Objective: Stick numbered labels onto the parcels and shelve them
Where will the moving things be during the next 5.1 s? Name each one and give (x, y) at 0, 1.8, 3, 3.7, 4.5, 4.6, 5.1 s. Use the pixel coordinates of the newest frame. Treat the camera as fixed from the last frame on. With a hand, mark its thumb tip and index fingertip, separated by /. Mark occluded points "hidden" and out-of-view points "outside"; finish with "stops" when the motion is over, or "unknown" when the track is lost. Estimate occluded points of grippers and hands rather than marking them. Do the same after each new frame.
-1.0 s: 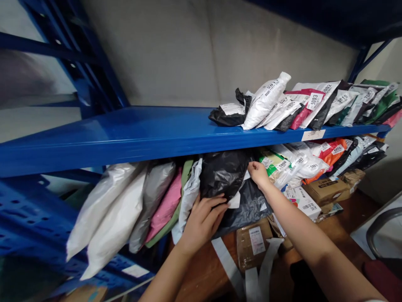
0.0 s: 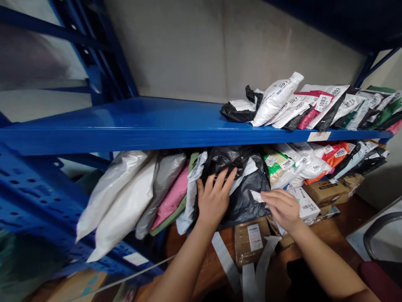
strip of numbered labels: (264, 263) (264, 261) (249, 238) (255, 232) (248, 231) (248, 230) (259, 238)
glossy black mailer bag: (225, 165) (227, 162) (218, 163) (213, 161) (223, 163) (226, 175) (226, 175)
label 5009: (258, 196) (268, 180) (268, 180) (268, 180) (268, 180) hidden hidden
label 5010: hidden hidden (246, 197) (248, 208) (249, 198) (252, 197) (256, 198)
left hand: (227, 183)/(236, 169) (267, 273)/(261, 278) (236, 184)/(236, 190) (221, 184)/(230, 184) (232, 193)/(240, 187) (241, 199)/(244, 186) (254, 197)/(254, 196)
right hand: (270, 200)/(260, 202) (257, 262)/(258, 259) (253, 190)/(250, 196) (248, 200)/(253, 206) (255, 190)/(253, 197) (256, 189)/(258, 198) (257, 194)/(258, 190)

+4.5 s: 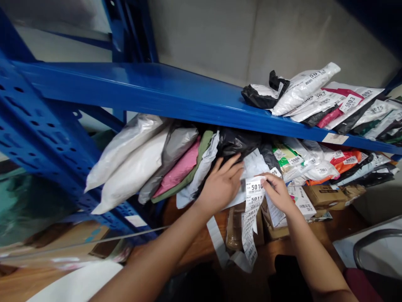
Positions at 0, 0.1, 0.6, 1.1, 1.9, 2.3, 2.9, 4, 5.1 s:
strip of numbered labels: (251, 216) (251, 216) (260, 223) (265, 222) (266, 231) (245, 219) (242, 212) (215, 227) (227, 214)
glossy black mailer bag: (236, 146) (237, 158) (237, 158) (237, 158) (237, 158) (241, 150) (237, 188) stops
label 5010: (254, 186) (257, 186) (260, 187) (262, 189) (261, 176) hidden hidden hidden hidden
label 5011: (254, 200) (256, 200) (261, 202) (263, 205) (249, 183) (241, 172) (244, 163) hidden hidden
left hand: (238, 178)/(246, 174) (246, 186)/(250, 174) (260, 186)/(258, 186) (259, 186)/(256, 199) (270, 198)/(258, 210) (244, 174)/(244, 177) (249, 165)/(246, 163) (221, 181)/(221, 175) (219, 167)/(218, 183)
right hand: (261, 179)/(258, 186) (262, 178)/(262, 188) (263, 184)/(264, 180) (263, 185)/(264, 189) (260, 176)/(259, 174) (261, 165)/(252, 170) (247, 159)/(245, 154) (227, 162)/(227, 169) (223, 161)/(221, 162)

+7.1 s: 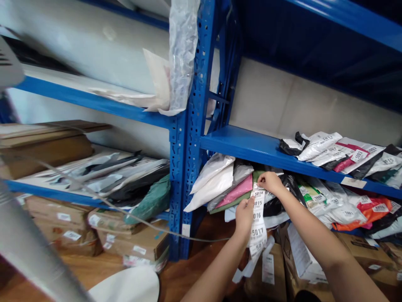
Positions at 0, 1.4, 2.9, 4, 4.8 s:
strip of numbered labels: (257, 222) (246, 231) (248, 226) (217, 231) (215, 237)
left hand: (257, 195)/(251, 210) (243, 198)/(241, 211) (245, 174)/(246, 182) (221, 181)/(221, 189) (216, 196)/(211, 211)
right hand: (259, 185)/(257, 185) (245, 186)/(242, 187) (244, 175)/(243, 173) (224, 182)/(222, 180) (228, 182)/(226, 168)

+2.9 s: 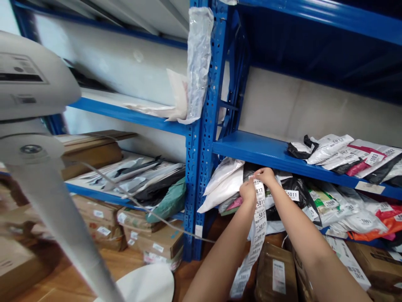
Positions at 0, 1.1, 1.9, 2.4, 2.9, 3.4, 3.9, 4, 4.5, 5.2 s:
strip of numbered labels: (258, 228) (228, 231) (227, 238) (222, 243) (211, 239) (214, 226) (226, 218) (225, 217) (223, 224) (232, 222)
white padded mailer bag: (223, 190) (223, 190) (221, 196) (219, 196) (233, 199) (237, 202) (205, 207) stops
left hand: (254, 177)/(255, 185) (232, 184)/(231, 191) (227, 197)/(223, 213) (221, 204)/(223, 213) (214, 204)/(211, 205) (219, 192)/(220, 195) (227, 183)/(228, 191) (228, 183)/(229, 191) (232, 183)/(232, 191) (237, 183)/(234, 195)
right hand: (254, 178)/(252, 176) (234, 185)/(232, 183) (238, 185)/(236, 171) (236, 181)/(236, 183) (236, 193)/(237, 196) (235, 195)/(235, 196) (239, 196)/(233, 185) (240, 187)/(235, 183) (238, 183)/(238, 184) (240, 181)/(236, 183)

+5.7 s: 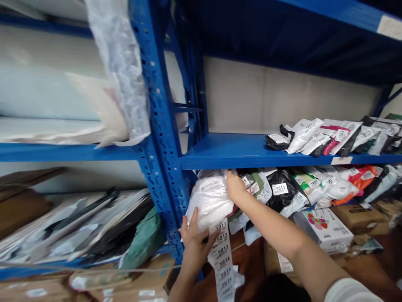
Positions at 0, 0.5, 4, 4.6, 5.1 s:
strip of numbered labels: (223, 260) (216, 246) hidden hidden hidden
glossy black mailer bag: (281, 190) (276, 197) (272, 187) stops
large pale blue mailer bag: (295, 204) (272, 222) (276, 202) stops
small pale blue mailer bag: (265, 190) (253, 204) (256, 195) stops
olive green mailer bag: (258, 184) (249, 196) stops
pink mailer bag: (250, 190) (236, 201) (245, 194) stops
silver grey mailer bag: (247, 180) (232, 190) (235, 193) stops
white padded mailer bag: (214, 214) (210, 207) (220, 204) stops
translucent white mailer bag: (207, 193) (210, 187) (217, 189) (217, 189) hidden
left hand: (218, 228)/(214, 236) (207, 221)/(202, 222) unknown
right hand: (232, 182)/(226, 171) (249, 228)/(264, 220) unknown

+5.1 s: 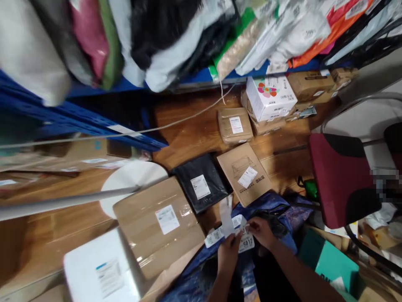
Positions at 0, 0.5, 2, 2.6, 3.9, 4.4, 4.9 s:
strip of numbered labels: (239, 236) (247, 213) (225, 229) (227, 237) (193, 231) (201, 233) (208, 241)
left hand: (241, 232)/(239, 246) (248, 209)/(249, 208) (228, 246)/(226, 248) (219, 239)/(220, 242) (187, 223)/(192, 216) (196, 224)/(199, 225) (207, 236)/(208, 236)
right hand: (244, 228)/(245, 229) (248, 198)/(248, 200) (251, 203)/(256, 202) (249, 206)/(252, 206) (191, 217)/(195, 213) (203, 221)/(205, 216) (213, 213)/(215, 211)

